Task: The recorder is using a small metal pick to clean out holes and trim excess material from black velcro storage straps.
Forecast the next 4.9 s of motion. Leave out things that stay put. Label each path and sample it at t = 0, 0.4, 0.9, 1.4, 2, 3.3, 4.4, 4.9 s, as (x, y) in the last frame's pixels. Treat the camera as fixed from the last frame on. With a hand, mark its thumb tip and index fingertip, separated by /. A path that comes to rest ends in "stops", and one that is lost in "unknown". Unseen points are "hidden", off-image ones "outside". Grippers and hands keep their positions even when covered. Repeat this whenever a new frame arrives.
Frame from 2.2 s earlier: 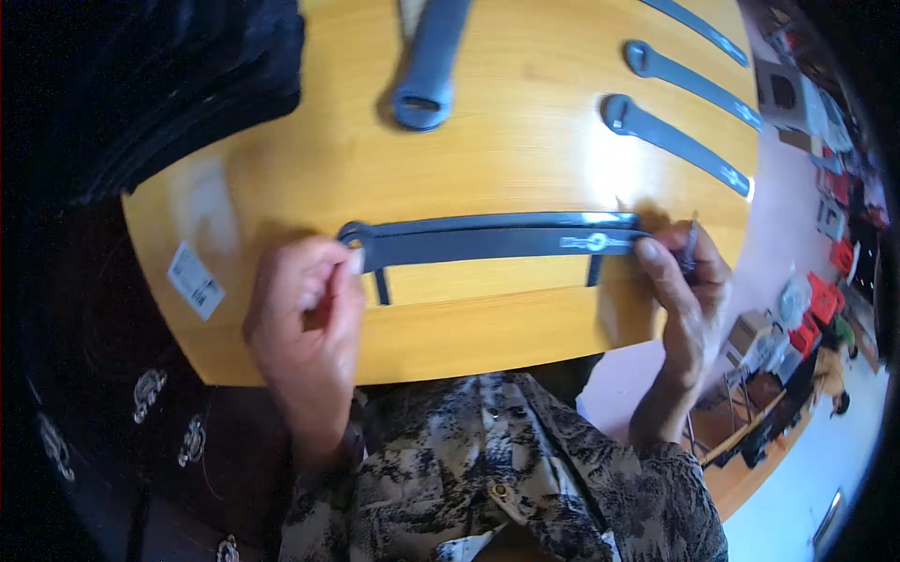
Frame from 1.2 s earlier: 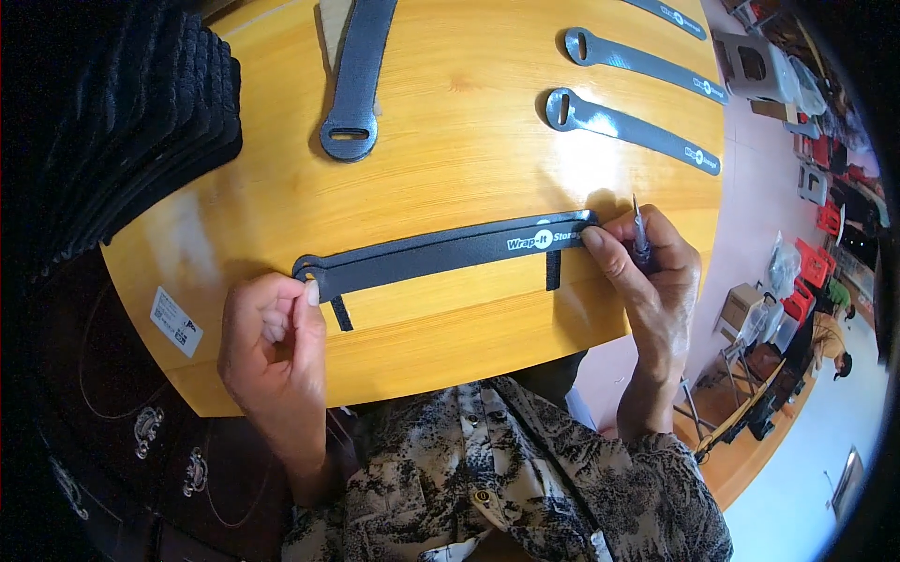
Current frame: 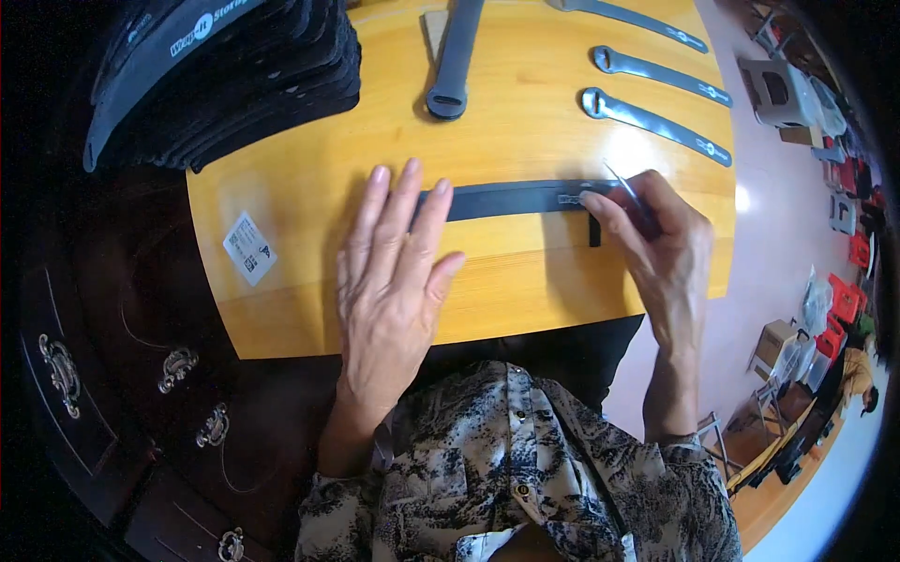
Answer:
small metal pick: (633, 198) (601, 175) (630, 196) (715, 161) (685, 166) (679, 239) (668, 240) (665, 239)
black velcro strap: (509, 202) (500, 196) (510, 220) stops
black velcro strap: (658, 125) (658, 125) (658, 125) (658, 125) (646, 165) (498, 251) (479, 245) (475, 245)
left hand: (437, 253)/(431, 193) (435, 253)/(422, 188) (404, 255)/(397, 220) (504, 296)/(503, 222) (574, 257)/(580, 180) (387, 272)/(375, 254) (382, 262)/(363, 250) (382, 260)/(362, 253)
right hand: (596, 201)/(620, 209) (569, 187)/(604, 191) (591, 203)/(623, 206) (676, 164)/(690, 167) (665, 183)/(675, 175) (637, 248)/(647, 254) (625, 241)/(636, 250) (621, 238)/(631, 252)

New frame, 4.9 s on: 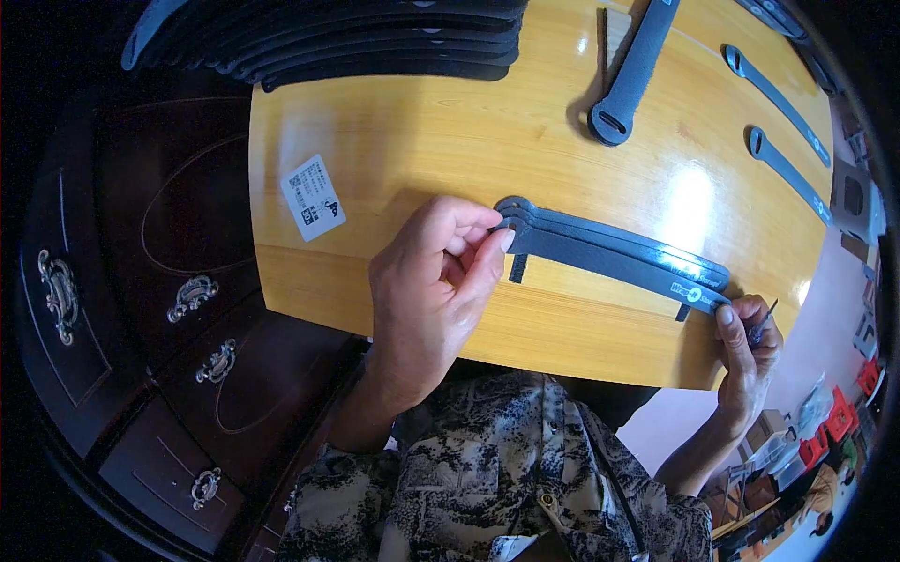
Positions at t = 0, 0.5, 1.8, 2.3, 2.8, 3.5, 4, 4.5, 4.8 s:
small metal pick: (761, 325) (773, 320) (775, 306) (779, 309) (788, 259) (811, 285) (737, 363) (760, 362) (770, 353)
black velcro strap: (616, 264) (649, 263) (653, 263) (674, 256) (651, 248) (674, 276) stops
black velcro strap: (793, 174) (793, 174) (793, 174) (793, 174) (793, 174) (773, 249) (662, 343) (654, 327) (645, 304)
left hand: (505, 238)/(487, 222) (517, 227)/(509, 222) (530, 230)/(531, 220) (565, 261)/(595, 215) (572, 298)/(606, 221) (694, 338)/(745, 291) (587, 341)/(601, 324) (546, 311)/(570, 295) (530, 279)/(526, 253)
right hand: (727, 306)/(727, 321) (735, 301)/(738, 315) (743, 294)/(752, 307) (751, 290)/(758, 306) (768, 254)/(772, 250) (791, 283)/(799, 282) (715, 366)/(729, 358) (731, 358)/(735, 351) (737, 352)/(740, 353)

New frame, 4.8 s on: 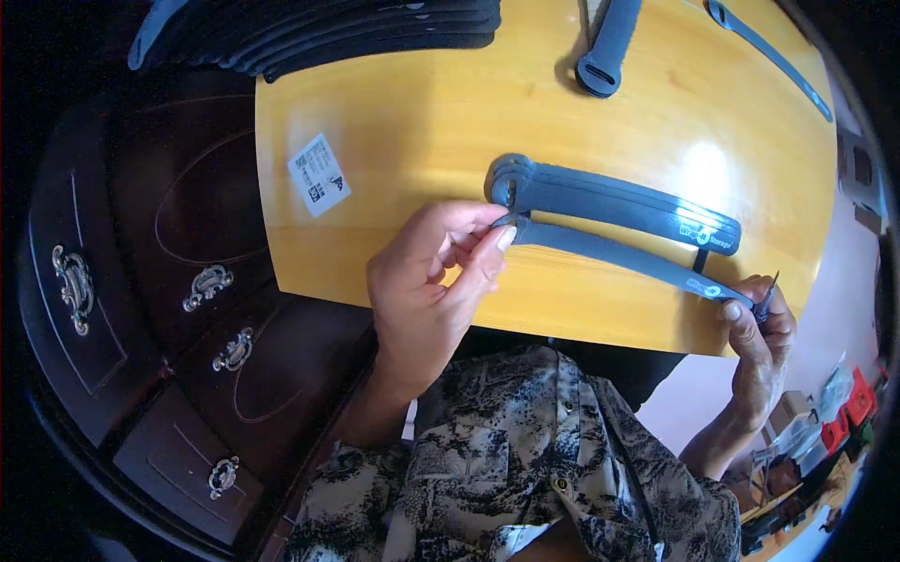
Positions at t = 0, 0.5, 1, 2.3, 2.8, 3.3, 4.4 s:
small metal pick: (766, 301) (792, 338) (796, 338) (783, 317) (775, 301) (769, 291) (726, 241)
black velcro strap: (623, 256) (646, 267) (645, 257) (631, 242) (633, 241) (632, 237) (625, 228)
left hand: (502, 237)/(495, 212) (515, 238)/(496, 218) (518, 229)/(495, 211) (511, 215)/(500, 203) (486, 218)/(478, 218) (489, 215)/(486, 208) (542, 243)/(576, 219)
right hand: (731, 302)/(736, 304) (763, 326)/(763, 328) (764, 314)/(768, 321) (752, 291)/(755, 300) (734, 277)/(740, 291) (730, 268)/(736, 288) (705, 236)/(724, 250)

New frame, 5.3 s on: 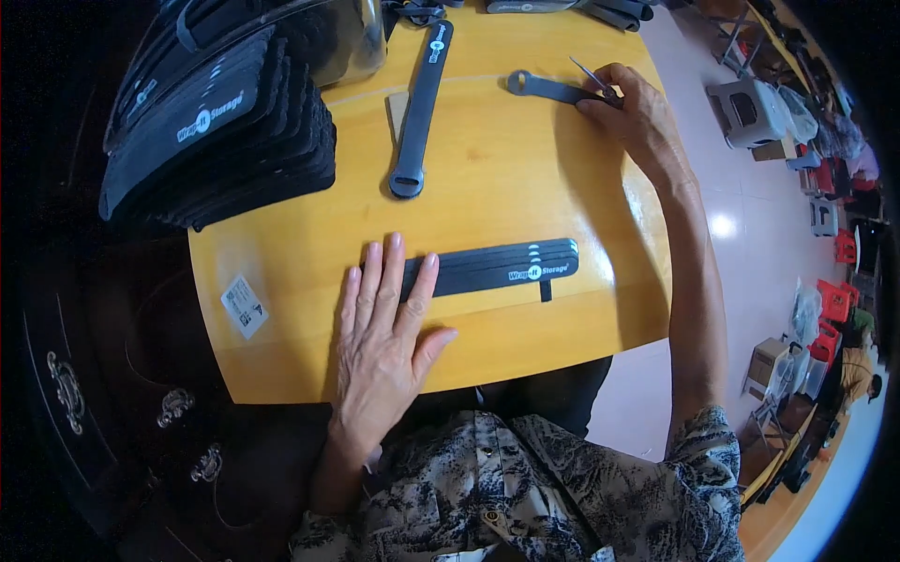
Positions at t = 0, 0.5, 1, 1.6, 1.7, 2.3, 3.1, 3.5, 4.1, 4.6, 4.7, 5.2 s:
small metal pick: (598, 83) (573, 349) (622, 325) (634, 289) (638, 288) (632, 278) (636, 275) (636, 273) (633, 277) (623, 272) (620, 271) (614, 269)
black velcro strap: (574, 94) (511, 363) (485, 350) (474, 312) (475, 307) (467, 297) (464, 292) (463, 290) (465, 290) (475, 283) stops
left hand: (450, 330)/(428, 255) (472, 380)/(463, 335) (402, 367)/(403, 347) (376, 337)/(371, 320) (380, 332)/(375, 313) (379, 315)/(366, 305) (380, 306)/(365, 301) (381, 305)/(365, 299) (377, 305)/(364, 303) (369, 307)/(356, 305) (365, 308)/(354, 307) (361, 305)/(350, 304)
right hand: (588, 99)/(594, 86) (557, 357)/(566, 339) (587, 341)/(602, 330) (597, 305)/(608, 306) (602, 302)/(614, 304) (604, 286)/(612, 292) (601, 281)/(609, 290) (598, 278)/(605, 289) (592, 280)/(600, 291) (576, 277)/(588, 284) stops

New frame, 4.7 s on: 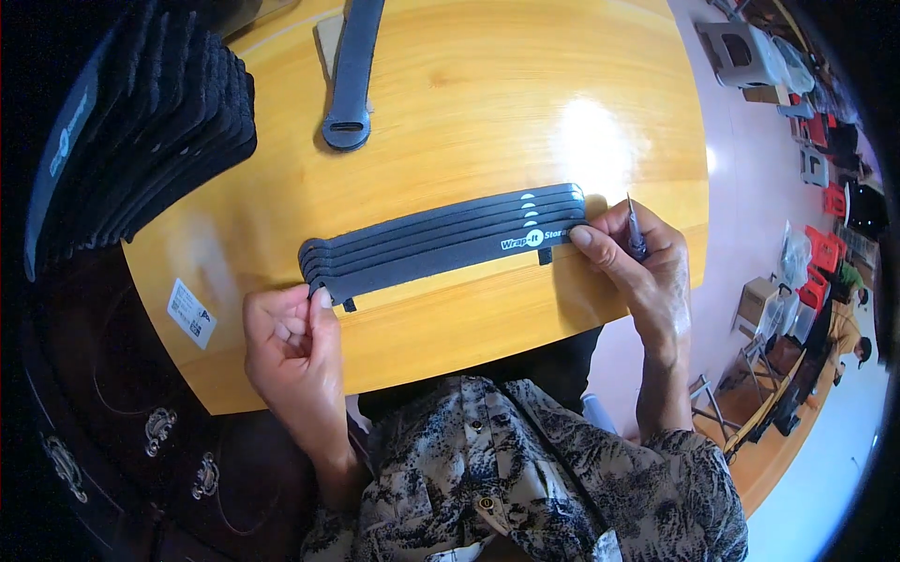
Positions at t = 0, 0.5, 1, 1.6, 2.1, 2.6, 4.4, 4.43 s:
small metal pick: (634, 229) (626, 225) (627, 209) (561, 191) (590, 182) (456, 160) (708, 213) (709, 220)
black velcro strap: (449, 257) (444, 256) (440, 256) (444, 245) (444, 251) (478, 249) stops
stack of black velcro straps: (356, 56) (356, 56) (356, 56) (356, 56) (356, 56) (356, 56) (657, 133) (660, 139)
left hand: (320, 296)/(306, 299) (314, 295)/(299, 298) (324, 292)/(315, 282) (428, 303)/(385, 217) (392, 292)/(314, 215) (484, 313)/(445, 230) outside outside
right hand: (578, 234)/(592, 241) (574, 229)/(590, 243) (577, 220)/(601, 222) (544, 195)/(572, 206) (568, 191)/(596, 212) (428, 175)/(486, 158) (693, 207)/(686, 206) (695, 214)/(688, 213)

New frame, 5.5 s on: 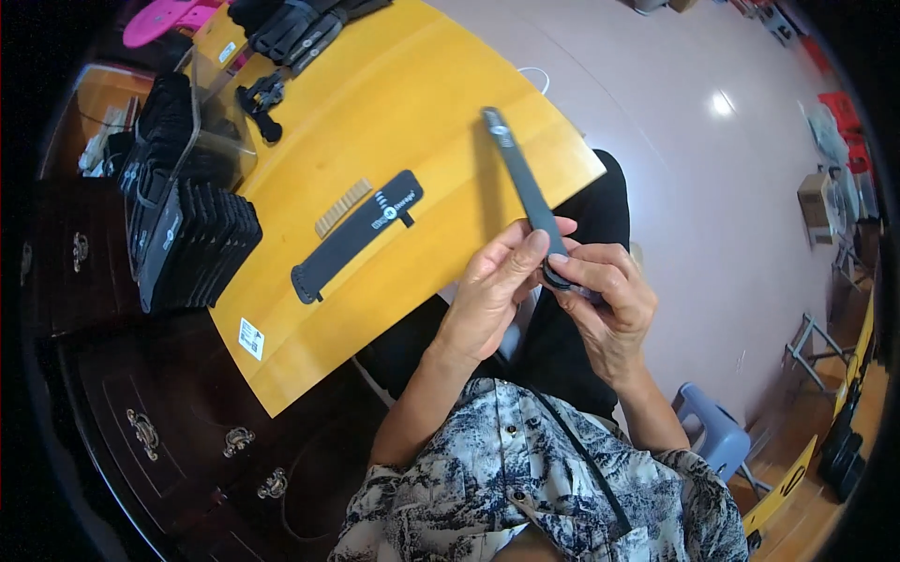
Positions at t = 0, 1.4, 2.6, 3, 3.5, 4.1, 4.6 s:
small metal pick: (584, 291) (519, 287) (489, 284) (484, 275) (489, 266) (520, 280) (539, 278)
stack of black velcro straps: (526, 191) (417, 295) (450, 356) (447, 353) (416, 351) (384, 306) (397, 302)
left hand: (537, 233)/(561, 223) (494, 277)/(468, 247) (469, 285)/(448, 286) (471, 280)/(450, 281) (469, 285)/(438, 280) (468, 289)/(454, 264) (486, 289)/(467, 261)
right hand: (555, 290)/(560, 258) (536, 306)/(526, 281) (496, 301)/(482, 283) (492, 295)/(475, 275) (500, 279)/(493, 262) (533, 293)/(514, 257) (555, 293)/(532, 250)

